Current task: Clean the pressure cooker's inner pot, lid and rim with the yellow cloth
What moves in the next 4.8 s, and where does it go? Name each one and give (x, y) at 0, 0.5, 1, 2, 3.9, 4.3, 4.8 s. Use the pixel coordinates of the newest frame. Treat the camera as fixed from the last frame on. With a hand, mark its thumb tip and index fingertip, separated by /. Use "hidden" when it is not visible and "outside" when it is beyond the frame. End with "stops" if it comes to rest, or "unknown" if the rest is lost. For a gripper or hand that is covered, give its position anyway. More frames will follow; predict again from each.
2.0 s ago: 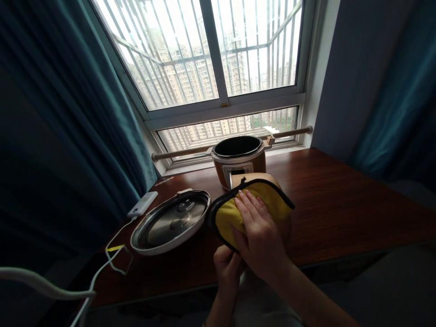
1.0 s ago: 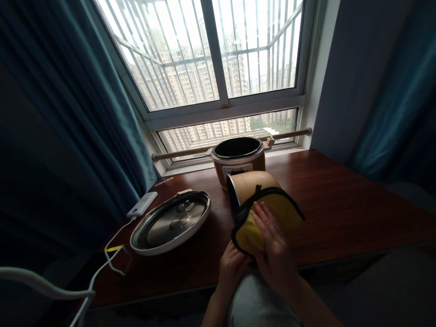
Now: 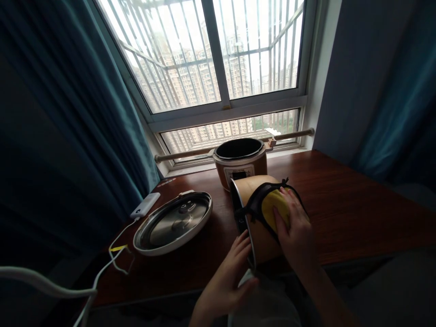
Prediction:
golden inner pot: (262, 220) (270, 229) (273, 230) (271, 220) (281, 218) (274, 222) (275, 223)
yellow cloth with black trim: (274, 208) (274, 198) (271, 188) (262, 185) (275, 192) (280, 219) (279, 225)
left hand: (254, 278)/(258, 243) (265, 285)/(271, 264) (265, 287)/(270, 266) (293, 287)/(296, 269) (291, 208)/(295, 194) (299, 216)/(294, 189) (289, 229)/(293, 201)
right hand: (278, 211)/(280, 192) (270, 202)/(267, 186) (265, 187)/(263, 184) (267, 189)/(254, 190) (248, 236)/(238, 215) (311, 192)/(298, 173) (298, 181)/(292, 175)

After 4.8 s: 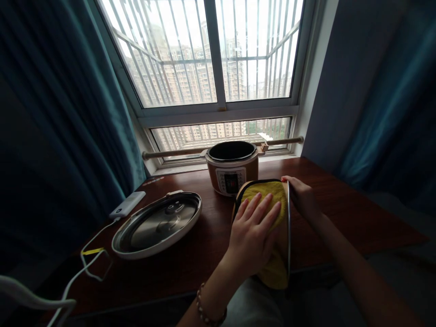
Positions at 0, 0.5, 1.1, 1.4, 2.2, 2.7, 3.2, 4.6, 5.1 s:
golden inner pot: (263, 225) (266, 214) (265, 206) (267, 202) (268, 197) (267, 198) (262, 202) (263, 196) (263, 196)
yellow cloth with black trim: (267, 227) (249, 225) (265, 223) (268, 214) (257, 222) (260, 236) (259, 235) (256, 227) (257, 234)
left hand: (277, 231)/(282, 205) (253, 241)/(261, 222) (273, 240)/(282, 220) (282, 231)/(287, 210) (256, 219)/(250, 200) (243, 214)/(248, 207) (237, 217)/(235, 205) (249, 217)/(243, 201) (240, 214)/(240, 204)
right hand: (287, 186)/(281, 179) (283, 180)/(279, 173) (298, 216)/(289, 207) (288, 238)/(283, 229) (285, 220)/(282, 215) (286, 219)/(283, 214) (284, 213)/(281, 207) (280, 217)/(277, 212) (280, 218)/(275, 216)

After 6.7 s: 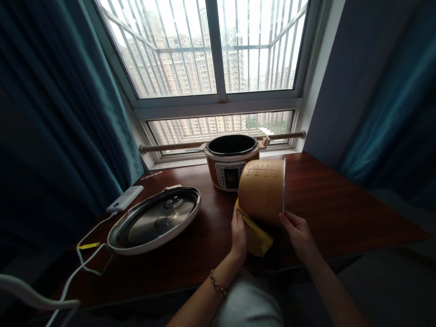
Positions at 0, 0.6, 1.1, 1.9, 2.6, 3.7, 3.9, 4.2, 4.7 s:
golden inner pot: (262, 193) (266, 194) (266, 194) (272, 195) (270, 189) (273, 188) (274, 186) (274, 189) (287, 195)
yellow cloth with black trim: (255, 234) (266, 208) (258, 228) (253, 211) (261, 231) (264, 219) (277, 222) (264, 228) (262, 215)
left hand: (239, 210)/(240, 200) (280, 237)/(288, 217) (244, 213)/(238, 197) (257, 220)/(257, 201) (248, 212)/(243, 197) (263, 215)/(261, 196) (287, 232)/(292, 210) (254, 210)/(250, 196) (264, 212)/(264, 191)
right hand: (278, 216)/(274, 219) (287, 199)/(281, 199) (290, 199)/(279, 196) (294, 212)/(286, 215) (302, 194)/(290, 191) (293, 197)/(288, 209) (291, 195)/(287, 205) (294, 189)/(287, 198) (326, 206)/(320, 202)

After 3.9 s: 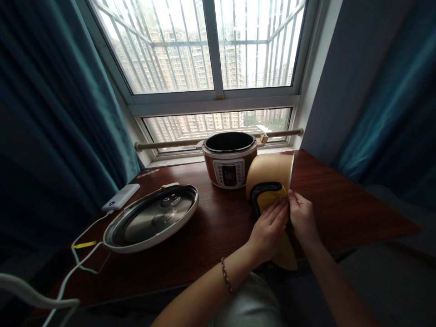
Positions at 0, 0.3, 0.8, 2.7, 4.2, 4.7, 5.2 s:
golden inner pot: (270, 183) (271, 186) (284, 192) (282, 223) hidden (276, 225) (277, 224)
yellow cloth with black trim: (274, 218) (261, 225) (259, 212) (268, 226) (287, 216) (283, 228) (312, 226)
left hand: (283, 228)/(289, 206) (251, 207)/(247, 193) (260, 209)/(261, 188) (287, 231)/(290, 215) (332, 241)/(320, 213) (251, 214)/(238, 200) (253, 214)/(242, 203)
right hand: (287, 192)/(283, 202) (290, 186)/(284, 195) (322, 202)/(316, 198) (304, 255)/(297, 250) unknown

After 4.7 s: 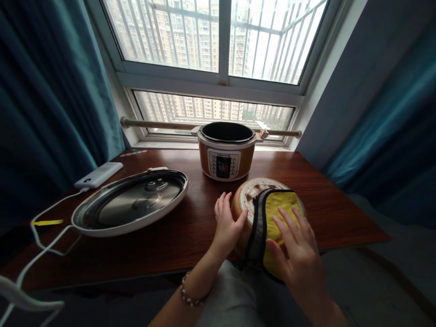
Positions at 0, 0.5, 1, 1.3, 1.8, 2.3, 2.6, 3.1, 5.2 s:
yellow cloth with black trim: (276, 227) (301, 227) (259, 199) (268, 190) (300, 195) (303, 201) (281, 221) (273, 225) (304, 279)
left hand: (243, 209)/(231, 194) (244, 210)/(234, 197) (243, 210)/(235, 196) (244, 210)/(234, 196) (245, 210)/(236, 196) (246, 211)/(237, 197) (245, 211)/(236, 197) (244, 212)/(236, 196) (232, 204)/(232, 194)
right hand: (270, 240)/(272, 217) (296, 206)/(296, 194) (241, 183)/(244, 183) (253, 174)/(257, 182) (290, 179)/(282, 191) (309, 192)/(294, 198) (275, 213)/(267, 204) (264, 243)/(260, 222) (285, 276)/(284, 263)

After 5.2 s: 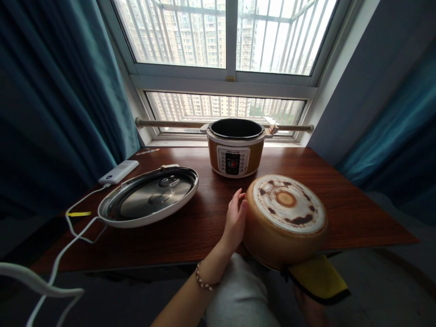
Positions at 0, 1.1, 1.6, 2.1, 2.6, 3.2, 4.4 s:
golden inner pot: (285, 222) (351, 180) (360, 206) (348, 206) (336, 203) (325, 203) (320, 208)
yellow cloth with black trim: (317, 277) (391, 165) (363, 183) (346, 180) (330, 180) (315, 176) hidden
right hand: (296, 273)/(295, 260) (387, 143)/(397, 133) (346, 165)/(344, 160) (332, 162)/(332, 160) (316, 168)/(314, 163) (305, 164)/(305, 159) unknown

